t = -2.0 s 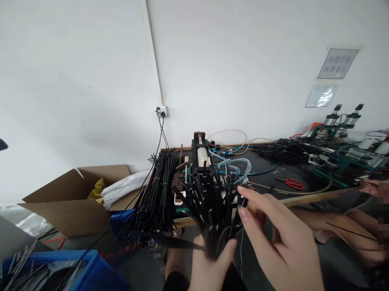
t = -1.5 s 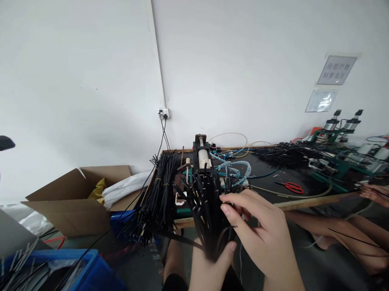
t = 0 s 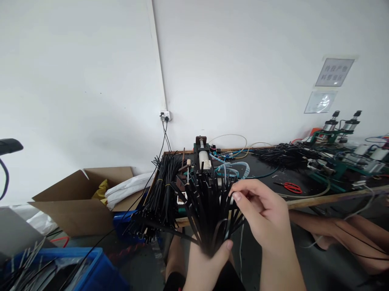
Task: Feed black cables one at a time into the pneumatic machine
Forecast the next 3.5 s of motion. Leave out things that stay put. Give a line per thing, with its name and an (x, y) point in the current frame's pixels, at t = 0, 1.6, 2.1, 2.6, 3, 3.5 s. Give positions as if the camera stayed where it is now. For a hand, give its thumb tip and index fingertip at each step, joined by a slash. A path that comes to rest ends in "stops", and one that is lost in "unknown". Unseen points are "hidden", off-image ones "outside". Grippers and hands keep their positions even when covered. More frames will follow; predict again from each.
bundle of black cables: (210, 225) hidden hidden outside (145, 288) (154, 289)

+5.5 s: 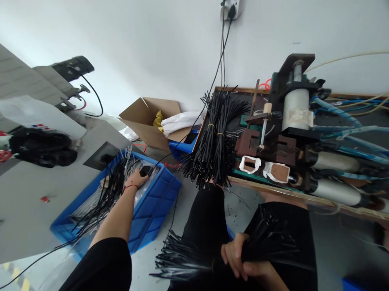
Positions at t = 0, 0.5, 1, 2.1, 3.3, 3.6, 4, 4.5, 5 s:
bundle of black cables: (228, 259) (229, 256) (229, 252) (230, 250) (228, 251) (224, 253) (228, 252) (204, 202) (205, 208)
black smartphone: (146, 171) (142, 178) (141, 179) (141, 178) (142, 173) (144, 170) (145, 173) (146, 179) (146, 179)
left hand: (148, 173)/(142, 170) (144, 184)/(134, 177) (142, 186)/(139, 183) (141, 185)/(137, 182) (145, 175)/(136, 172) (150, 174)/(141, 168) (159, 177)/(158, 175) (226, 220)/(216, 225) (233, 220)/(226, 219)
right hand: (245, 272)/(238, 257) (250, 268)/(241, 256) (248, 258)/(240, 249) (249, 256)/(240, 247) (247, 257)/(239, 246) (245, 256)/(235, 243) (230, 257)/(227, 254) (224, 197)/(227, 203) (252, 196)/(236, 202)

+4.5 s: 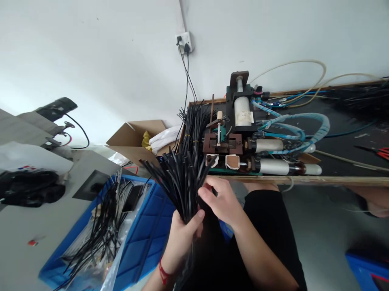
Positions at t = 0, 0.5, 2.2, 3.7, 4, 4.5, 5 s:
bundle of black cables: (185, 202) (183, 206) (190, 194) (184, 203) stops
left hand: (204, 212)/(199, 220) (206, 210)/(205, 212) (206, 210)/(207, 209) (202, 206)/(203, 207) (202, 207)/(203, 208) (203, 208)/(204, 209) (205, 208)/(206, 210)
right hand: (192, 190)/(198, 195) (213, 185)/(204, 193) (199, 193)/(197, 199) (220, 172)/(215, 183) (219, 172)/(214, 183) stops

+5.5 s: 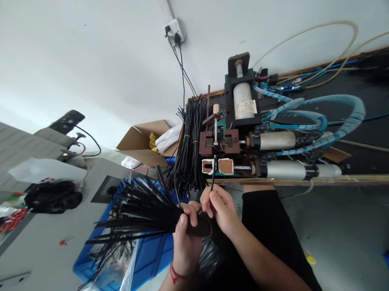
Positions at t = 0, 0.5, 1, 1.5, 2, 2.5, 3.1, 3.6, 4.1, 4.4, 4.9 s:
bundle of black cables: (167, 217) (170, 229) (191, 217) (180, 215) (180, 215) (176, 212) (187, 213) (190, 216) (186, 212) (179, 212) (179, 212)
left hand: (182, 214)/(190, 218) (195, 230)/(200, 222) (223, 219)/(221, 231) (202, 209)/(202, 212) (204, 211)/(205, 214) (198, 208)/(195, 210) (216, 214)/(210, 215) (219, 216)/(214, 220) (213, 208)/(211, 211) (201, 208)/(200, 211) (201, 210)/(203, 212)
right hand: (211, 191)/(204, 205) (214, 215)/(227, 225) (222, 199)/(212, 207) (216, 182)/(212, 192) (215, 182)/(212, 193) (209, 196)/(216, 212) (226, 190)/(225, 187) (222, 208)/(237, 216) (223, 184)/(219, 195) (222, 180)/(216, 190) (220, 178)/(217, 189)

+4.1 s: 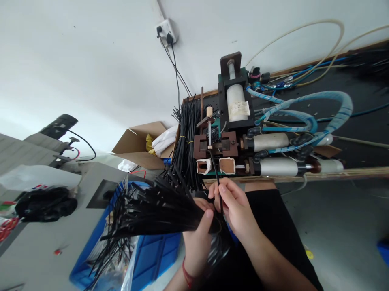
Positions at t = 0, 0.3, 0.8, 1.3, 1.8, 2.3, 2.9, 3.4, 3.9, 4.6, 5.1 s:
bundle of black cables: (182, 214) (175, 214) (174, 215) (174, 215) (172, 213) (179, 214) (181, 212) (176, 216) (172, 221) (173, 220) (181, 216)
left hand: (209, 209)/(207, 212) (196, 209)/(196, 212) (197, 211)/(199, 213) (195, 209)/(198, 216) (193, 208)/(195, 211) (202, 208)/(202, 226) (205, 205)/(205, 208) (199, 207)/(201, 211) (195, 210)/(198, 216) (193, 212)/(195, 211) (205, 210)/(201, 209)
right hand: (217, 184)/(214, 196) (217, 180)/(212, 190) (215, 178)/(212, 190) (213, 179)/(212, 190) (213, 181)/(211, 193) (220, 204)/(224, 210) (211, 189)/(206, 199) (217, 177)/(213, 189) (211, 176)/(210, 186) (200, 195)/(208, 205) (218, 193)/(223, 203)

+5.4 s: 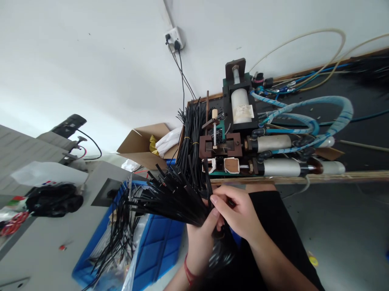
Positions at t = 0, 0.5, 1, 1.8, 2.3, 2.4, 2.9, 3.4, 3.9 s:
bundle of black cables: (191, 210) (177, 214) (175, 208) (175, 209) (177, 219) (179, 220) (186, 214) (183, 210) (183, 209)
left hand: (216, 206)/(216, 214) (199, 204)/(203, 211) (199, 201)/(200, 210) (194, 203)/(197, 204) (199, 212)/(200, 220) (204, 213)/(204, 223) (214, 210)/(209, 209) (207, 201)/(200, 205) (205, 200)/(197, 202)
right hand: (210, 196)/(212, 206) (218, 183)/(216, 190) (217, 179)/(216, 186) (214, 179)/(213, 186) (203, 202)/(210, 203) (212, 204)/(217, 206) (209, 197)/(217, 208) (213, 185)/(209, 196) (224, 181)/(219, 194)

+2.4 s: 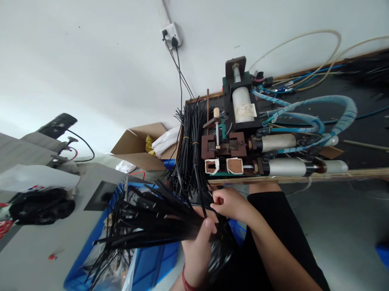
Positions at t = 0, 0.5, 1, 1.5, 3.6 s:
bundle of black cables: (182, 225) (189, 218) (186, 214) (186, 213) (191, 231)
left hand: (208, 216)/(209, 226) (218, 212)/(212, 211) (211, 203)/(203, 207) (209, 202)/(200, 204) (222, 218)/(221, 223)
right hand: (213, 206)/(219, 207) (213, 199)/(222, 210) (217, 186)/(213, 198) (228, 182)/(223, 195) (219, 209)/(229, 213)

